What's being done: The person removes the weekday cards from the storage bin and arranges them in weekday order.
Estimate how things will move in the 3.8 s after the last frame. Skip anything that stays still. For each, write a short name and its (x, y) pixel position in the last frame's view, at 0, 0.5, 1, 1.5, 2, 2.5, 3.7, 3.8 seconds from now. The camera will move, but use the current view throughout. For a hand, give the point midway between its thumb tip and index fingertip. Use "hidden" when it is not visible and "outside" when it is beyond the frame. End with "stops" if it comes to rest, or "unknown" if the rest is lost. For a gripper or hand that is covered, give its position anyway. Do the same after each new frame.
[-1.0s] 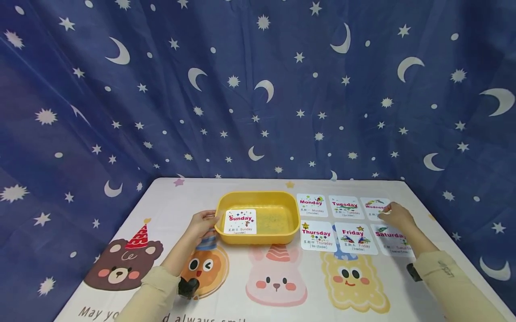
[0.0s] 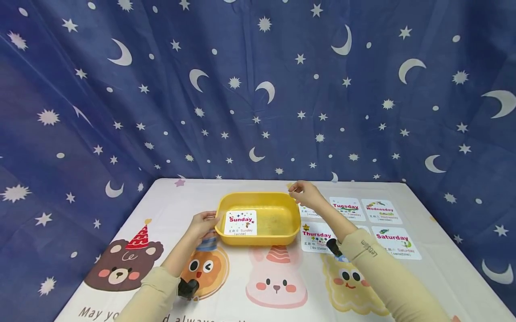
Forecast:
white Sunday card: (240, 223) (240, 223) (240, 223) (241, 222) (242, 222) (246, 220) (255, 212) (256, 211)
right hand: (290, 193) (261, 201) (254, 211) (252, 216) (252, 215) (254, 213) (262, 203) (263, 203)

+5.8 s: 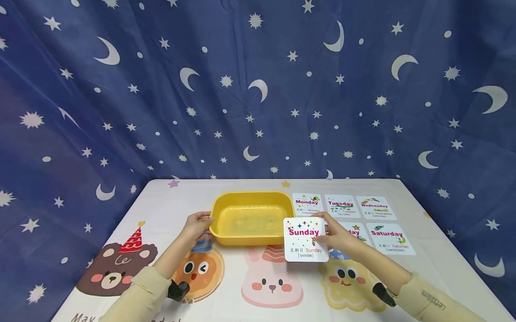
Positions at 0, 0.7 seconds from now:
white Sunday card: (306, 239) (317, 267)
right hand: (312, 228) (322, 254)

